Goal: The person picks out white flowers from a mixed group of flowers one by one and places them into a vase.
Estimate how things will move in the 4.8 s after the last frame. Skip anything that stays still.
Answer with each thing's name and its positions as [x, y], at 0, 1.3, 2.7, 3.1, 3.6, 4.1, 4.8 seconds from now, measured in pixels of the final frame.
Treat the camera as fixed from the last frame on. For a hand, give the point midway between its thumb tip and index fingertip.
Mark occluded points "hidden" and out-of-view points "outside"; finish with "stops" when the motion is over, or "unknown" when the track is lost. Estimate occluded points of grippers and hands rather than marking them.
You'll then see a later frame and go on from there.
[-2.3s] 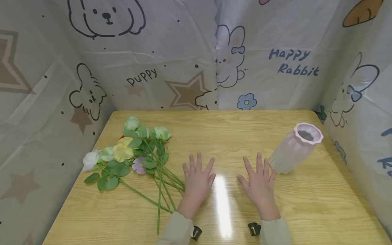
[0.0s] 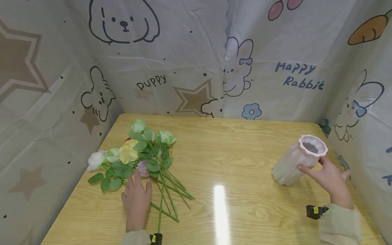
pink ribbed vase: [298, 161] [297, 162] [285, 169] [278, 169] [268, 169] [259, 169] [249, 168]
long-stemmed white rose: [119, 177] [119, 178] [115, 176] [113, 168] [117, 159] [126, 135] [169, 105]
left hand: [141, 172] [135, 193] [127, 189] [124, 183] [125, 172] [136, 154] [172, 128]
right hand: [299, 156] [297, 162] [285, 168] [279, 168] [269, 168] [261, 167] [250, 166]

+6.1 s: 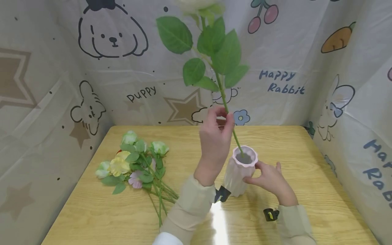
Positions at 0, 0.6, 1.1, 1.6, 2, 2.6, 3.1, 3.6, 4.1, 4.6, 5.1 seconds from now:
long-stemmed white rose: [220, 85] [251, 120] [246, 131] [261, 135] stops
left hand: [225, 114] [238, 139] [233, 148] [229, 148] [216, 146] [193, 151] [181, 156] [158, 167] [145, 179] [152, 188] [148, 189]

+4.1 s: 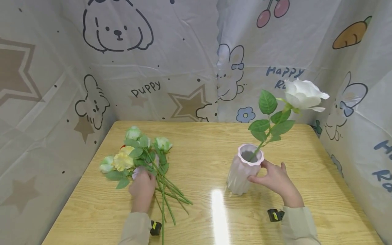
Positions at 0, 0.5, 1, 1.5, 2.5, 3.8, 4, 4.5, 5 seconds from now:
shorter white rose: [154, 170] [154, 170] [150, 169] [144, 161] [128, 153] [165, 112] [169, 109] [183, 103] [210, 95]
left hand: [149, 175] [156, 184] [152, 185] [150, 181] [130, 165] [165, 131] [170, 129] [183, 122] [208, 114]

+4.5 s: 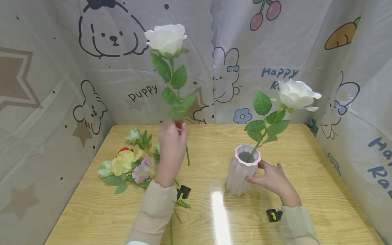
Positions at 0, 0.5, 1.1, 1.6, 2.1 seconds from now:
shorter white rose: [179, 105] [205, 97] [240, 104] [251, 128] [251, 145]
left hand: [179, 124] [204, 116] [236, 119] [239, 143] [236, 148]

